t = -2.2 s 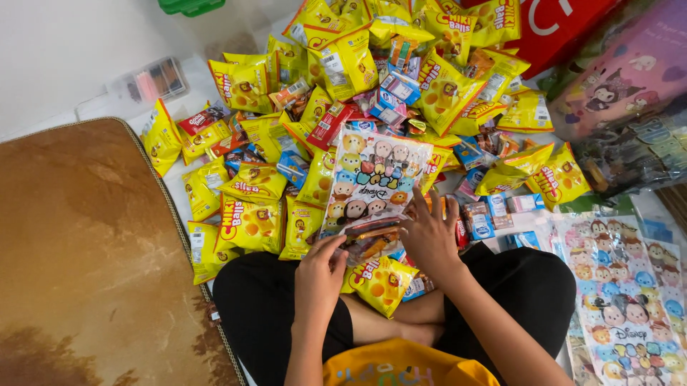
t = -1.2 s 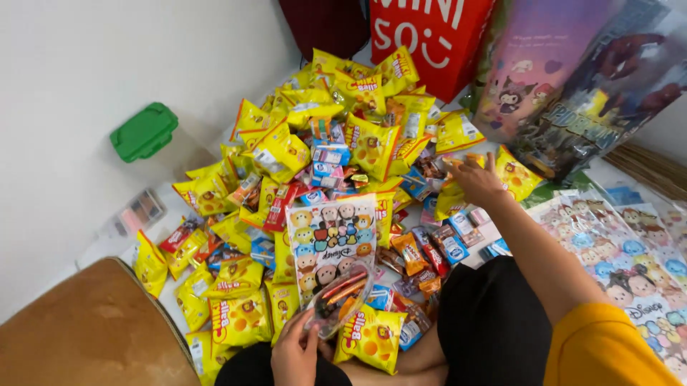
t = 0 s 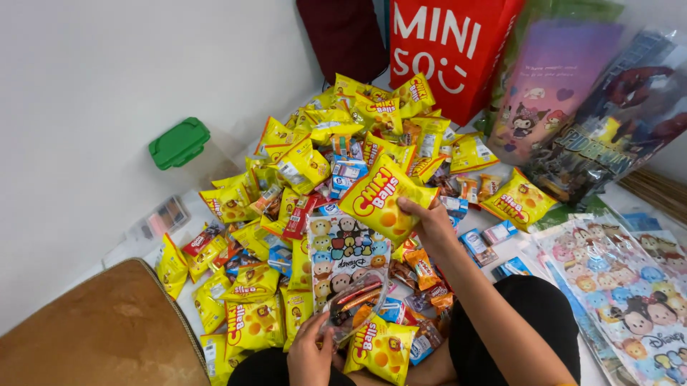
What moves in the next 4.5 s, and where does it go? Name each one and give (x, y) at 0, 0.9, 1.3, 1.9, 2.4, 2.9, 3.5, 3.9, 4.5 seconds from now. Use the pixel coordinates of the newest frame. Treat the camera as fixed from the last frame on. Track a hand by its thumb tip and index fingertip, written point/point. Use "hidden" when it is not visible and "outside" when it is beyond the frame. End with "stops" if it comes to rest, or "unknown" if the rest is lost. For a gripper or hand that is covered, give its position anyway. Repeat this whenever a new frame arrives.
Disney Tsum Tsum gift bag: (350, 270) (346, 270) (340, 272) (324, 253) (340, 256) (350, 258) (319, 270) (310, 267) (282, 248)
yellow Chiki Balls packet: (386, 199) (396, 202) (382, 223) (347, 257) (361, 283) (368, 299) (327, 280) (309, 270) hidden
left hand: (330, 329)/(328, 313) (330, 331)/(328, 314) (330, 331)/(328, 314) (329, 329)/(327, 312) (328, 328)/(324, 312) (330, 323)/(328, 306) (289, 299)/(295, 275) (263, 284)/(272, 257) (214, 258)/(230, 232)
right hand: (399, 201)/(401, 196) (408, 216)/(408, 213) (390, 244)/(394, 228) (361, 267)/(357, 247) (374, 286)/(371, 265) (390, 302)/(394, 279) (384, 256)/(363, 236) (366, 229)/(341, 211) (339, 194)/(312, 175)

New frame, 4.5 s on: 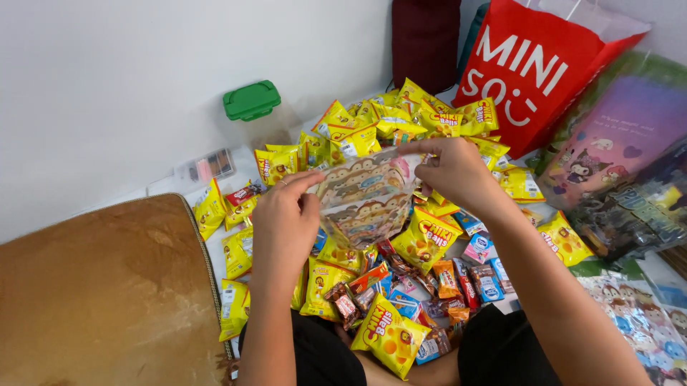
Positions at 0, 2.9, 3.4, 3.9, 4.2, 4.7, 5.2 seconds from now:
Disney Tsum Tsum gift bag: (367, 202) outside outside outside outside hidden hidden
Disney Tsum Tsum gift bag: (633, 327) (662, 380) (678, 351) (586, 177) (385, 236) (384, 266) (393, 245)
right hand: (425, 171)/(402, 149) (648, 320)/outside outside (564, 214)/(557, 209) (417, 267)/(396, 283) (428, 280)/(407, 297) (410, 301)/(418, 306)

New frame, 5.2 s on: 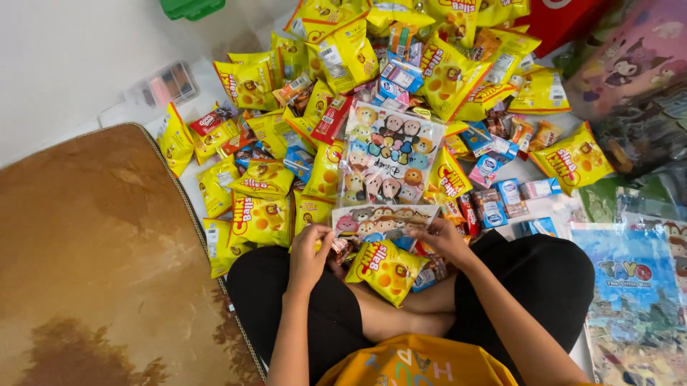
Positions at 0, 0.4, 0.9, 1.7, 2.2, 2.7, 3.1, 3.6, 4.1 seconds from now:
Disney Tsum Tsum gift bag: (386, 172) (375, 173) (368, 171) (367, 165) (369, 167) (371, 150) (367, 157) (368, 183) (367, 190)
pink and blue milk carton: hidden hidden hidden (396, 231) (456, 219) (352, 207) (346, 214) (343, 227) (351, 226)
left hand: (336, 234)/(333, 231) (343, 246)/(329, 233) (342, 253)/(348, 245) (335, 235)/(344, 199) (331, 242)/(337, 202) (343, 231)/(339, 203) (330, 237)/(330, 200) (329, 252)/(321, 217) (332, 257)/(329, 219)
right hand: (405, 232)/(414, 237) (388, 240)/(393, 231) (384, 234)/(384, 220) (386, 238)/(398, 225) (467, 210)/(452, 207) (359, 232)/(352, 192) (359, 226)/(351, 200) (352, 238)/(343, 218) (465, 185)/(464, 175)

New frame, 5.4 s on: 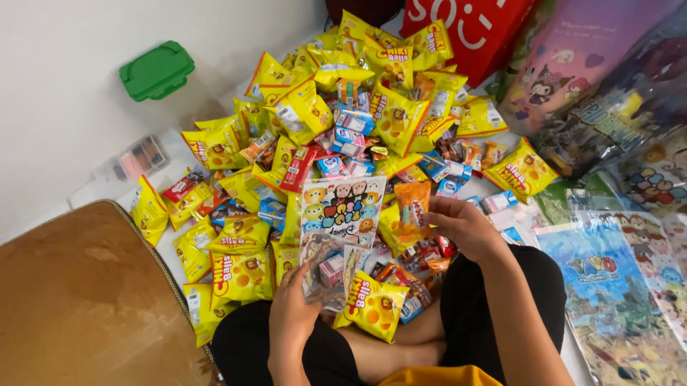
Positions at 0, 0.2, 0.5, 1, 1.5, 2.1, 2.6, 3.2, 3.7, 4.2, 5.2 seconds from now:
small orange snack packet: (412, 208) (371, 205) (312, 243) (331, 282) (336, 279) (336, 282) (336, 280) (336, 278) (336, 280) (338, 279) (342, 277)
red Good Time cookie packet: hidden hidden hidden hidden hidden hidden (460, 214) (364, 217) (326, 258) (327, 274) (334, 270)
right hand: (424, 219)/(419, 211) (386, 215)/(381, 200) (327, 247)/(325, 233) (342, 268)/(335, 272) (425, 216)/(427, 208) (445, 238)/(453, 227) (464, 214)/(441, 196) (369, 213)/(362, 217) (340, 251)/(328, 251) (346, 253)/(331, 257) outside

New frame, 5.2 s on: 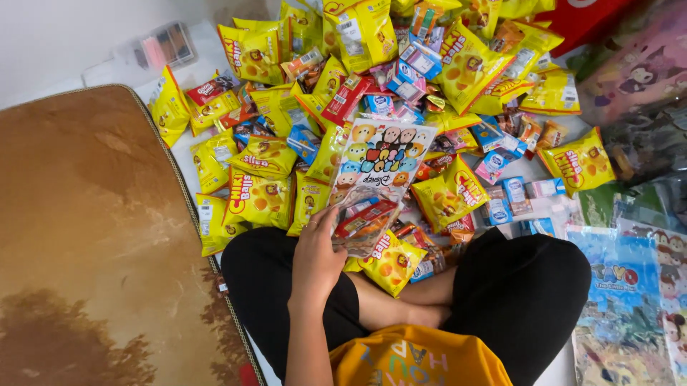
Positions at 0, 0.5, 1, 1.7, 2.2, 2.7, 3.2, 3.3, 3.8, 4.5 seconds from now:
long orange wafer bar: hidden hidden hidden (443, 147) (467, 144) (437, 121) (356, 216) (356, 217) (366, 208) (369, 209)
yellow Chiki Balls packet: (450, 193) (450, 193) (450, 193) (460, 229) (472, 220) stops
right hand: (434, 380)/(418, 359) (494, 376)/(530, 365) (432, 168)/(425, 152) (437, 197)/(424, 177) (472, 151)/(472, 163) (446, 133)/(444, 145) (364, 207)/(360, 201) (365, 203)/(361, 200) (390, 210)/(389, 200) (414, 219)/(385, 182)

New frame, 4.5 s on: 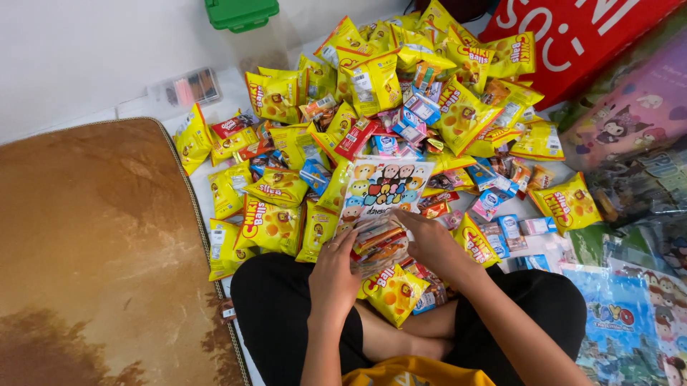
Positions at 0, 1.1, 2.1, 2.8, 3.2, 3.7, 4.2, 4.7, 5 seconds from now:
Disney Tsum Tsum gift bag: (382, 210) (362, 222) (370, 226) (375, 218) (374, 221) stops
small pink candy packet: hidden hidden hidden hidden (435, 214) (458, 208) (442, 206) (384, 246) hidden
yellow Chiki Balls packet: (473, 242) (473, 242) (473, 242) (475, 236) (500, 227) stops
right hand: (418, 245)/(392, 209) (431, 261)/(398, 212) (485, 240)/(477, 226) (415, 246)/(406, 241) (433, 226)/(447, 219) (474, 224)/(473, 218) (460, 209)/(458, 216) (406, 245)/(402, 237) (438, 222)/(430, 214)

